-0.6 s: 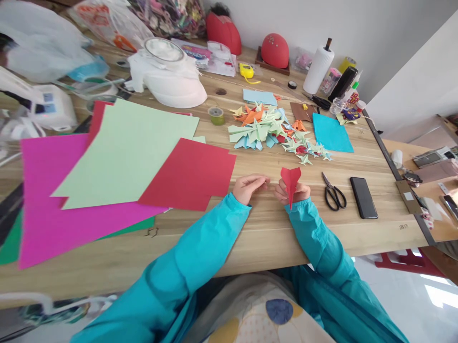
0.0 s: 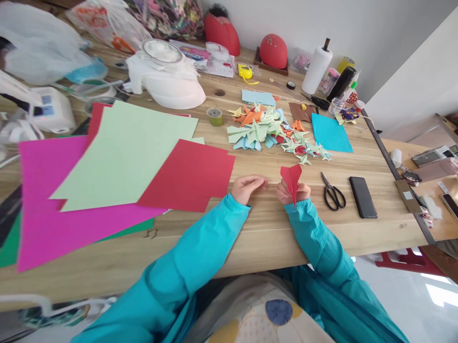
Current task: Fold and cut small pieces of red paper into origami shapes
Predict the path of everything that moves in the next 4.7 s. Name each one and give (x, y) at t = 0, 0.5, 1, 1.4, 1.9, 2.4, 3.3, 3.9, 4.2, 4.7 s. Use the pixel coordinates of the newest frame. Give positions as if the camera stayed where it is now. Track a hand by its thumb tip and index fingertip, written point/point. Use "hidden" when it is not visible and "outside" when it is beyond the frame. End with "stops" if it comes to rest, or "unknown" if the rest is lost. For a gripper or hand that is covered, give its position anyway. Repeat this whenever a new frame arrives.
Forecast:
small red paper airplane: (291, 179) (282, 181) (274, 182) (278, 174) (260, 122) stops
small red paper sheet: (215, 175) (215, 175) (215, 175) (215, 175) (215, 175) (215, 175) (216, 172) (260, 182) (263, 181) (270, 201)
left hand: (264, 180)/(266, 181) (267, 184)/(266, 182) (260, 175)/(257, 175) (253, 168)/(254, 169) (251, 169)/(253, 171) (252, 169)/(255, 172) (222, 176)/(192, 161) (260, 177)/(243, 157) (252, 183)/(254, 173) (254, 183)/(258, 176)
right hand: (294, 183)/(295, 187) (270, 187)/(273, 181) (270, 189)/(267, 182) (279, 179)/(278, 177) (263, 126)/(264, 127) (270, 145)/(269, 147) (274, 183)/(273, 184) (276, 189)/(276, 170) (278, 185)/(274, 178) (282, 191)/(277, 188)

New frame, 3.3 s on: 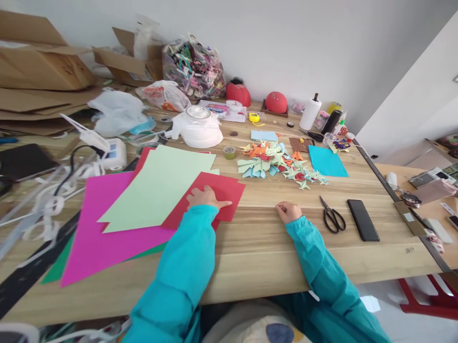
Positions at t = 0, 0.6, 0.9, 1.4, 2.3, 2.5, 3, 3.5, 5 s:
small red paper sheet: (226, 198) (264, 206) (267, 204) (273, 222) (269, 205) (267, 227) (272, 209) stops
left hand: (231, 202)/(207, 189) (264, 201)/(250, 184) (257, 207)/(259, 198) (259, 206)/(263, 200) (255, 200)/(253, 198) (260, 206)/(261, 202) (253, 206)/(257, 196) (258, 211)/(262, 212) (279, 236)/(274, 214)
right hand: (277, 207)/(276, 208) (278, 212)/(278, 195) (280, 208)/(277, 202) (283, 213)/(279, 210) (286, 204)/(294, 189) (282, 207)/(287, 190) (288, 206)/(284, 204) (280, 215)/(277, 204) (278, 212)/(277, 206)

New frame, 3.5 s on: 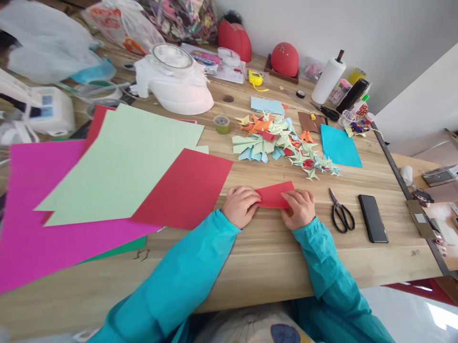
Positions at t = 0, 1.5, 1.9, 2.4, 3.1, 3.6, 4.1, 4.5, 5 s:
left hand: (258, 203)/(263, 204) (280, 234)/(276, 207) (278, 232)/(276, 208) (278, 232)/(277, 207) (277, 232)/(277, 207) (277, 232)/(278, 208) (279, 232)/(271, 206) stops

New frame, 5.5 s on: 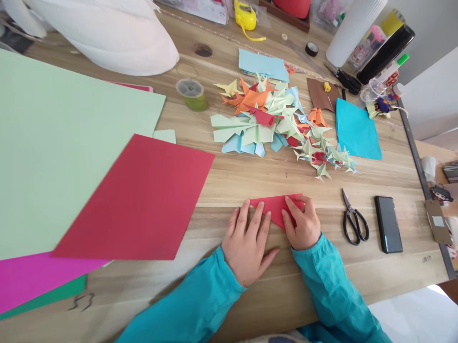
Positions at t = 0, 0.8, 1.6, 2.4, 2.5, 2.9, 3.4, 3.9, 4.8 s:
left hand: (279, 247)/(271, 213) (279, 245)/(273, 213) (275, 238)/(269, 208) (281, 254)/(283, 219) (284, 255)/(286, 219) (289, 266)/(292, 229) (277, 236)/(268, 206) (273, 213)/(265, 192) (279, 216)/(268, 194)
right hand: (285, 211)/(286, 197) (285, 212)/(285, 197) (285, 211)/(286, 197) (288, 203)/(284, 194) (291, 201)/(283, 194) (292, 201)/(282, 193) (289, 202)/(284, 189) (272, 218)/(267, 206) (273, 217)/(268, 205)

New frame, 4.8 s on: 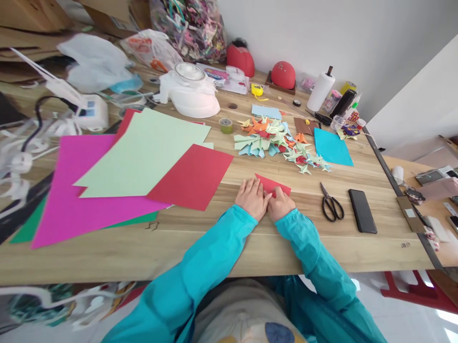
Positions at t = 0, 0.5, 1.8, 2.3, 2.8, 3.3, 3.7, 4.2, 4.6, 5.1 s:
small red paper sheet: (273, 186) (274, 186) (274, 193) (273, 184) (270, 183) (270, 183) (273, 185) (265, 186) (272, 181) (267, 194)
left hand: (270, 194)/(264, 184) (267, 183)/(261, 174) (259, 182)/(263, 176) (261, 185)/(263, 176) (270, 198)/(261, 183) (274, 195)/(264, 181) (276, 189)/(262, 174) (251, 177)/(253, 171) (268, 189)/(268, 178) (264, 186)/(267, 184)
right hand: (267, 197)/(264, 193) (264, 200)/(263, 191) (270, 218)/(269, 209) (262, 202)/(263, 188) (265, 203)/(262, 190) (263, 205)/(262, 190) (260, 205)/(261, 191) (263, 205)/(266, 189) (266, 200)/(262, 198) (276, 186)/(275, 174)

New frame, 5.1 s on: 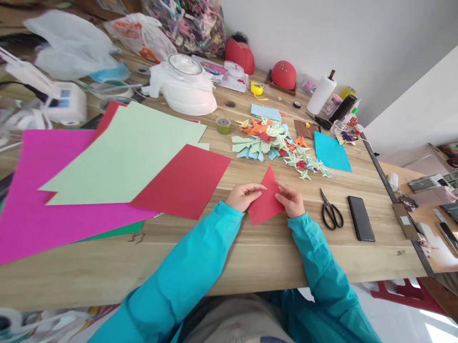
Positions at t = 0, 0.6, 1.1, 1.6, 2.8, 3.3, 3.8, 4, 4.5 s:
small red paper sheet: (266, 201) (278, 192) (277, 181) (279, 186) (281, 189) stops
left hand: (264, 193)/(266, 190) (265, 200)/(271, 186) (268, 193)/(270, 191) (270, 193)/(268, 189) (272, 197)/(268, 192) (273, 194)/(270, 194) (272, 198)/(269, 198) (272, 194)/(271, 197) (273, 202)/(270, 189)
right hand: (277, 193)/(275, 180) (289, 189)/(287, 185) (289, 194)/(284, 182) (279, 195)/(285, 191) (276, 197)/(279, 190) (279, 194)/(281, 192) stops

